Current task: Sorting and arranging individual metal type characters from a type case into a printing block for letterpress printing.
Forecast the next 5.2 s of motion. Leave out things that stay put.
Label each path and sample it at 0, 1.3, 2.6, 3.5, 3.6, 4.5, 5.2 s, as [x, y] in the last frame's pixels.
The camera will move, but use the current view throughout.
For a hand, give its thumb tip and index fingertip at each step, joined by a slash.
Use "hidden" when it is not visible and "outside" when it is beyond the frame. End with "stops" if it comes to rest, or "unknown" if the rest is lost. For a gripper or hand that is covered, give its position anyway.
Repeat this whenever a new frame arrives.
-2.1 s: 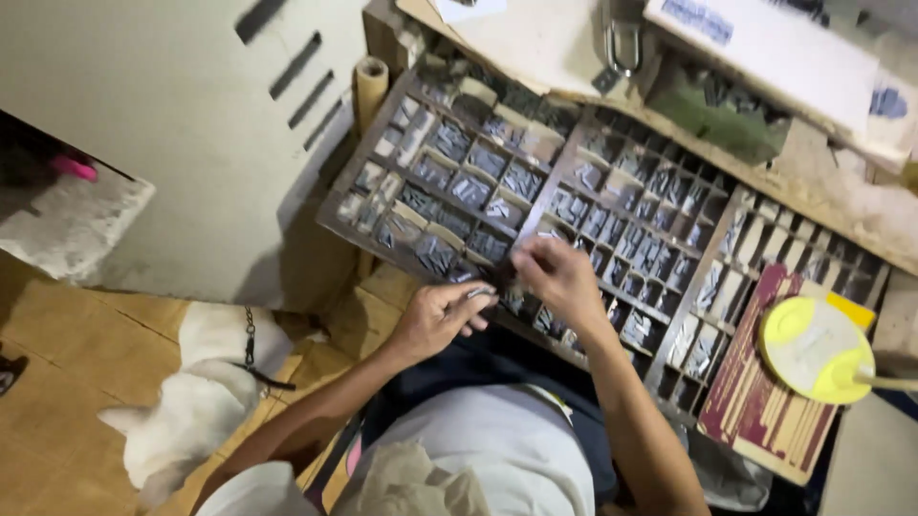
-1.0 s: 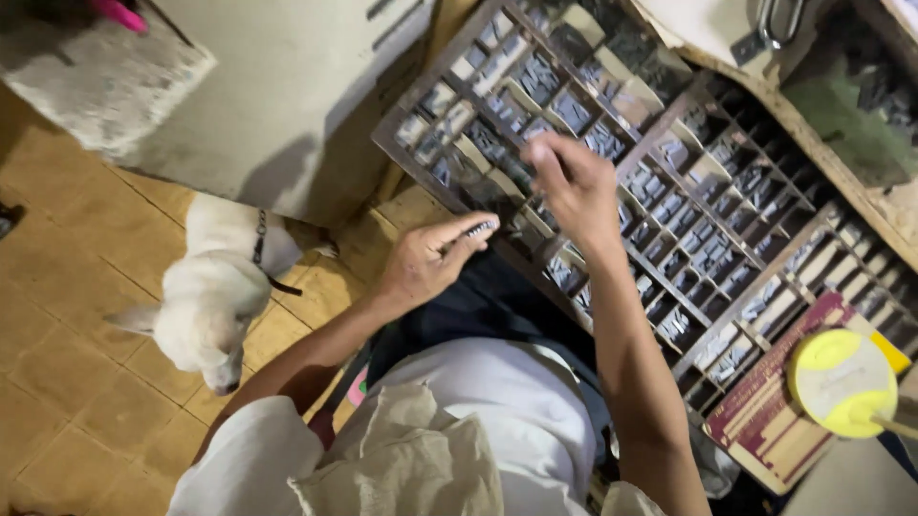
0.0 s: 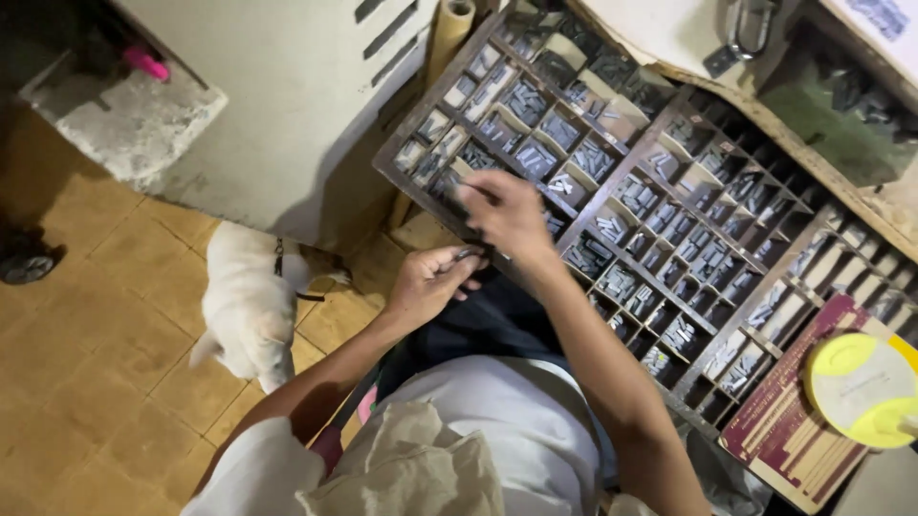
short row of metal type: [468, 254] [553, 293] [517, 296] [522, 295] [522, 294] stops
left hand: [473, 261]/[479, 248] [545, 291]/[565, 279] [526, 305]/[536, 301] [531, 303]/[540, 301] [531, 304]/[539, 301] [529, 302]/[538, 299] [525, 299]/[536, 294]
right hand: [460, 189]/[464, 181] [554, 303]/[563, 282] [678, 315]/[711, 309] [672, 324]/[709, 314] [671, 323]/[707, 313] [674, 279]/[680, 272] [689, 273]/[688, 268]

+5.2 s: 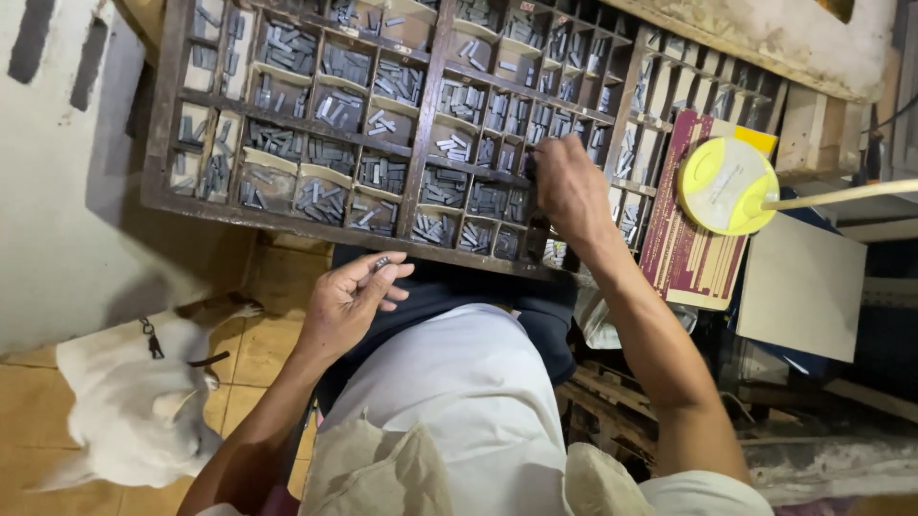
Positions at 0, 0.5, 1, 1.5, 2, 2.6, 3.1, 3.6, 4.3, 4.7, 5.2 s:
short row of metal type: [380, 262] [401, 273] [400, 273] [403, 289] [362, 280] [383, 282] [374, 269] [376, 269] [386, 292] [355, 278] hidden
left hand: [391, 269]/[403, 256] [411, 280]/[421, 261] [411, 280]/[421, 263] [409, 299]/[418, 274] [368, 287]/[375, 257] [380, 284]/[390, 256] [388, 275]/[399, 254] [392, 276]/[401, 254] [391, 297]/[407, 268] [358, 283]/[364, 248] [380, 290]/[379, 238]
right hand: [541, 158]/[540, 153] [492, 217]/[509, 189] [495, 238]/[515, 212] [393, 238]/[387, 220] [372, 212]/[362, 205] [390, 284]/[382, 273] [560, 182]/[566, 170] [552, 210]/[587, 180] [344, 224]/[335, 213] [376, 235]/[365, 227] [388, 271]/[382, 264]

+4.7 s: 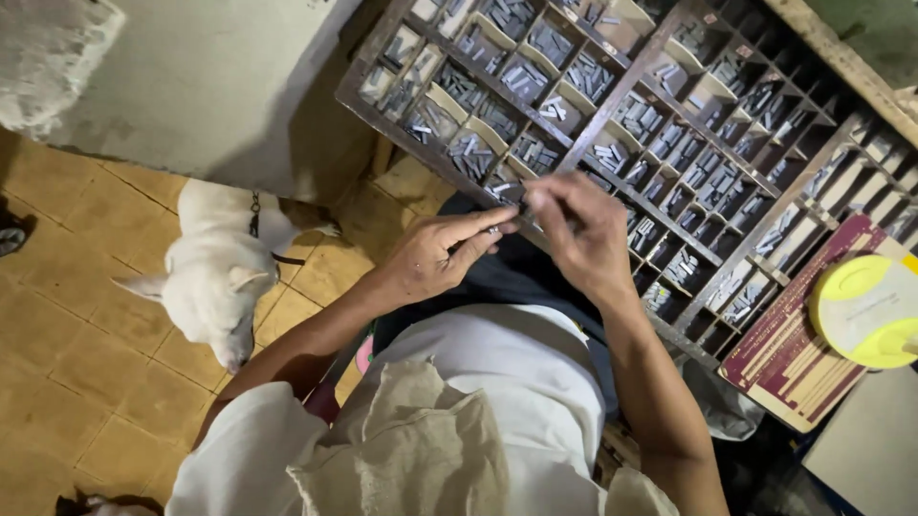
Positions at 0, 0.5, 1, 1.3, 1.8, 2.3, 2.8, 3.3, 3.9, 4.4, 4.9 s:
left hand: [493, 235]/[514, 206] [503, 251]/[524, 204] [501, 248]/[519, 207] [514, 253]/[529, 220] [513, 252]/[530, 227] [505, 225]/[516, 204] [488, 198]/[507, 172] [481, 193]/[495, 172] [493, 176]/[505, 161] [580, 188]/[545, 209] [585, 192]/[560, 207]
right hand: [530, 199]/[523, 188] [524, 236]/[523, 227] [680, 201]/[679, 195] [651, 225]/[672, 207] [604, 241]/[645, 217] [606, 240]/[648, 213] [538, 67]/[535, 65] outside [544, 9]/[542, 4] [744, 285]/[746, 274] [766, 307]/[765, 299]

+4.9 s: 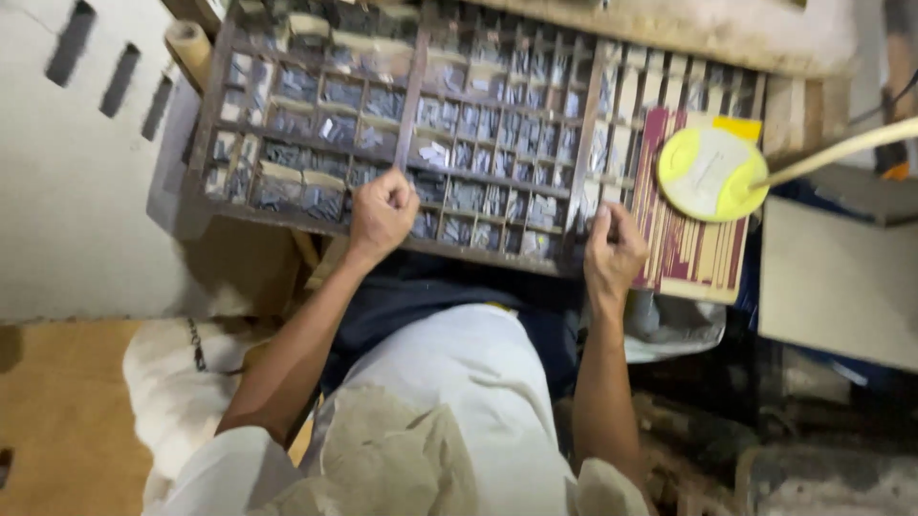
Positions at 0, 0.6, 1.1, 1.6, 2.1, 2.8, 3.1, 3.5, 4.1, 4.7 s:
left hand: [412, 187]/[396, 207] [404, 192]/[392, 207] [407, 191]/[394, 209] [409, 178]/[386, 205] [390, 176]/[386, 126] [383, 187]/[381, 125] [386, 186]/[384, 124] [432, 191]/[375, 124] [438, 184]/[392, 124] [404, 327]/[423, 329]
right hand: [607, 208]/[603, 202] [602, 207]/[595, 200] [599, 204]/[589, 201] [600, 204]/[590, 200] [602, 203]/[600, 196] [600, 204]/[599, 197] [599, 206]/[597, 200] [599, 211]/[607, 212] [599, 217]/[599, 235] [602, 224]/[601, 236]

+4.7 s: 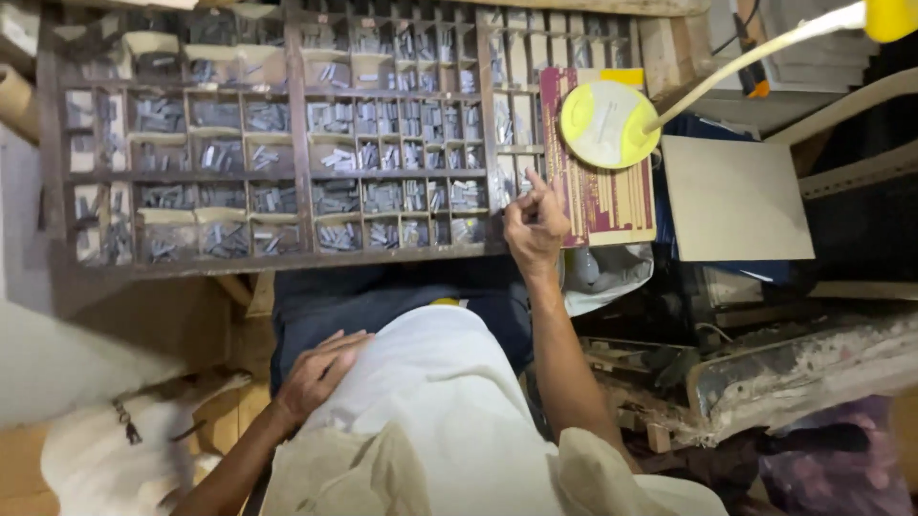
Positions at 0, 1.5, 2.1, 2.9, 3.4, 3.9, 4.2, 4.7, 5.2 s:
row of metal type characters: hidden outside outside outside outside outside outside [351, 123] [344, 224]
left hand: [351, 353]/[372, 348] [330, 222]/[329, 191] [322, 223]/[326, 194] outside outside outside [312, 189]/[322, 155] [338, 221]/[340, 193] [345, 233]/[345, 212]
right hand: [523, 201]/[524, 213] outside outside outside outside outside [351, 187]/[352, 182] [360, 217]/[357, 198] [355, 232]/[357, 212]

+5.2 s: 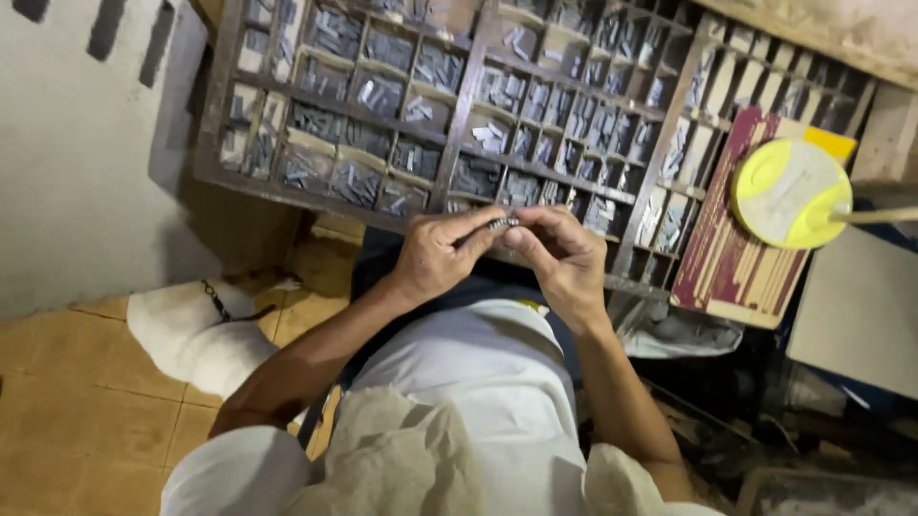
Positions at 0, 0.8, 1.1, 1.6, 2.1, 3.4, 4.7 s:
row of metal type characters: [502, 224] [449, 229] [422, 244] [413, 240] [430, 237] [469, 223] [301, 213]
left hand: [497, 230]/[506, 211] [454, 237]/[461, 224] [428, 254]/[437, 242] [422, 251]/[425, 234] [435, 250]/[443, 234] [461, 225]/[475, 206] [311, 223]/[313, 199]
right hand: [507, 233]/[517, 214] [501, 203]/[507, 197] [463, 26]/[474, 13] [460, 142]/[476, 101] [638, 80]/[640, 72] [472, 227]/[475, 207] [336, 0]/outside

